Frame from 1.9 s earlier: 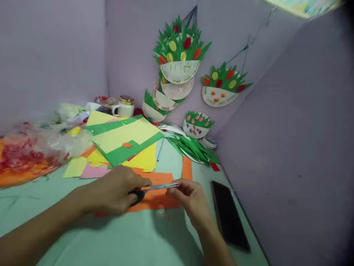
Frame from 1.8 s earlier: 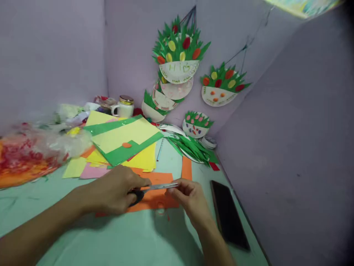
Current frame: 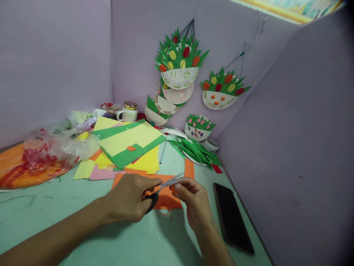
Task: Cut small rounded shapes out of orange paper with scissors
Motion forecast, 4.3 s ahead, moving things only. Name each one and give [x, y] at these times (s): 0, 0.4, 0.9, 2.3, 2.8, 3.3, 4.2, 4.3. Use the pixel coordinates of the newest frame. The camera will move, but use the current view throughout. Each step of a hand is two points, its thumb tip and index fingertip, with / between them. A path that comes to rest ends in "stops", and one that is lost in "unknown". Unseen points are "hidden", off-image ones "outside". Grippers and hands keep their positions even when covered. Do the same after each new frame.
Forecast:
black-handled scissors: [159, 189] [159, 189] [157, 184] [146, 163] [141, 155] [141, 155] [137, 154] [136, 154]
small orange paper circle: [175, 186] [175, 186] [177, 183] [188, 204] [194, 206] [185, 208] stops
orange paper strip: [189, 168] [189, 168] [189, 168] [189, 168] [189, 168] [189, 168] [175, 166] [170, 173]
left hand: [149, 198]/[155, 200] [149, 198]/[159, 197] [151, 191]/[158, 194] [146, 173]/[148, 160] [144, 166]/[144, 152] [144, 166]/[143, 152] unknown
right hand: [174, 183]/[175, 185] [174, 183]/[175, 184] [177, 180]/[178, 181] [188, 202]/[190, 204] [193, 202]/[192, 200] [198, 190]/[196, 189] [188, 172]/[188, 178] [185, 178]/[185, 183]

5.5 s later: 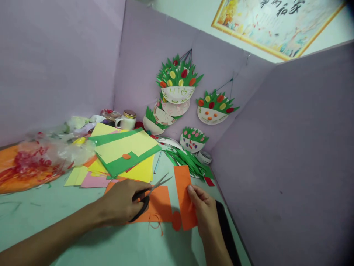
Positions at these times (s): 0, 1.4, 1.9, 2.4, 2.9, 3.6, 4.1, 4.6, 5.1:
black-handled scissors: [150, 191] [149, 196] [149, 196] [148, 200] [154, 204] [140, 176] [144, 178] [147, 179] [149, 182]
orange paper strip: [185, 197] [177, 204] [175, 204] [175, 207] [180, 217] [175, 226] stops
small orange paper rectangle: hidden hidden hidden hidden hidden hidden [169, 201] [150, 202] [171, 189]
left hand: [146, 201]/[152, 201] [139, 205]/[139, 207] [137, 207]/[138, 207] [142, 210]/[139, 211] [144, 217]/[146, 224] [145, 181]/[147, 174] unknown
right hand: [188, 187]/[184, 189] [177, 192]/[174, 198] [176, 192]/[172, 198] [174, 194]/[171, 201] [177, 200]/[176, 208] [154, 203]/[160, 195] [173, 208]/[165, 201] [172, 192]/[173, 184] [165, 191]/[168, 199]

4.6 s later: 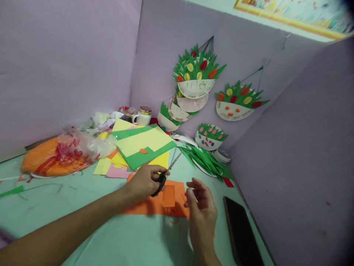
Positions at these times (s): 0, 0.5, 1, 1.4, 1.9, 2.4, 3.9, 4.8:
black-handled scissors: [165, 174] [167, 177] [174, 195] [174, 195] [174, 195] [172, 194] [165, 178] [174, 194]
small orange paper rectangle: [169, 196] [190, 186] [200, 188] [197, 188] [196, 189] [197, 188] [190, 189] [195, 188]
left hand: [166, 187]/[170, 176] [173, 188]/[171, 182] [168, 205]/[171, 205] [167, 203]/[170, 204] [166, 203]/[169, 206] [162, 204]/[171, 207] [170, 190]/[170, 186] [166, 204]/[170, 206]
right hand: [191, 189]/[192, 181] [184, 187]/[187, 195] [193, 185]/[195, 187] [191, 186]/[192, 186] [191, 186]/[191, 187] [191, 186]/[191, 185] [186, 189]/[186, 196] [195, 185]/[194, 188]

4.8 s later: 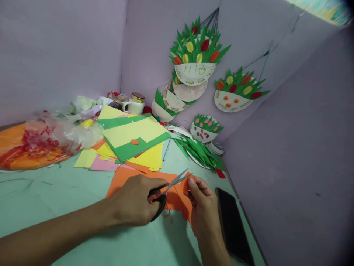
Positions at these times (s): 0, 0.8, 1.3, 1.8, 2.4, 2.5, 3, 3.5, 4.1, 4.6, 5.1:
black-handled scissors: [166, 188] [166, 189] [165, 189] [163, 188] [160, 189] [160, 189] [159, 175] [162, 186] [162, 186] [165, 188] [165, 188]
small orange paper rectangle: [189, 182] [189, 182] [188, 183] [187, 183] [187, 185] [187, 185] [191, 182] [190, 184] [196, 176] [190, 179] [188, 180]
left hand: [157, 199]/[162, 202] [156, 200]/[163, 204] [153, 199]/[156, 204] [153, 200]/[153, 204] [148, 197]/[149, 199] [147, 197]/[148, 198] [158, 187]/[162, 186] [154, 194]/[158, 196] [158, 196]/[159, 198] [156, 200]/[161, 200] [156, 199]/[161, 201]
right hand: [189, 178]/[188, 182] [187, 179]/[184, 182] [187, 179]/[185, 183] [188, 180]/[186, 184] [188, 181]/[186, 185] [187, 181]/[186, 185] [186, 180]/[188, 182] [184, 182]/[186, 183] [192, 178]/[193, 182] [183, 181]/[184, 182] [180, 181]/[183, 182]

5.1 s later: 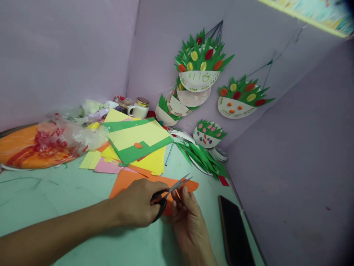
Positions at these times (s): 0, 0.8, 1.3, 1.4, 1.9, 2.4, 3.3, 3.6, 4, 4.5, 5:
left hand: [158, 204]/[163, 206] [159, 202]/[158, 205] [155, 202]/[156, 206] [155, 202]/[158, 206] [152, 200]/[159, 206] [152, 203]/[155, 206] [152, 202]/[154, 206] [152, 201]/[153, 204] [155, 201]/[154, 204] [149, 203]/[153, 206] [151, 205]/[154, 208]
right hand: [183, 187]/[185, 187] [182, 188]/[185, 188] [185, 186]/[186, 188] [187, 186]/[186, 187] [188, 185]/[187, 186] [191, 185]/[190, 187] [189, 185]/[188, 188] [189, 186]/[189, 190] [189, 185]/[186, 187] [193, 185]/[191, 188] [192, 186]/[191, 189]

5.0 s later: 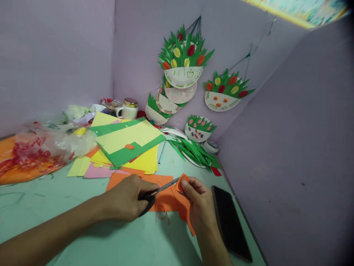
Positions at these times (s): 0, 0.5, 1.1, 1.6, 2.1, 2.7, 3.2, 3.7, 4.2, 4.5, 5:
black-handled scissors: [155, 192] [154, 192] [150, 193] [150, 193] [149, 194] [148, 196] [146, 197] [150, 172] [158, 192] stops
small orange paper rectangle: [183, 182] [182, 184] [178, 193] [178, 193] [178, 193] [177, 197] [175, 201] [180, 187] [178, 185] stops
left hand: [144, 203]/[146, 206] [142, 201]/[144, 203] [137, 199]/[138, 200] [136, 200]/[137, 200] [133, 203]/[137, 204] [130, 201]/[133, 203] [128, 202]/[131, 203] [155, 185]/[155, 177] [150, 203]/[159, 199] [148, 203]/[159, 200] [147, 201]/[158, 201]
right hand: [182, 180]/[181, 183] [181, 182]/[181, 185] [175, 189]/[176, 193] [175, 190]/[176, 194] [174, 192]/[175, 195] [173, 197]/[175, 200] [173, 202]/[174, 207] [177, 183]/[179, 185] [177, 181]/[178, 183] stops

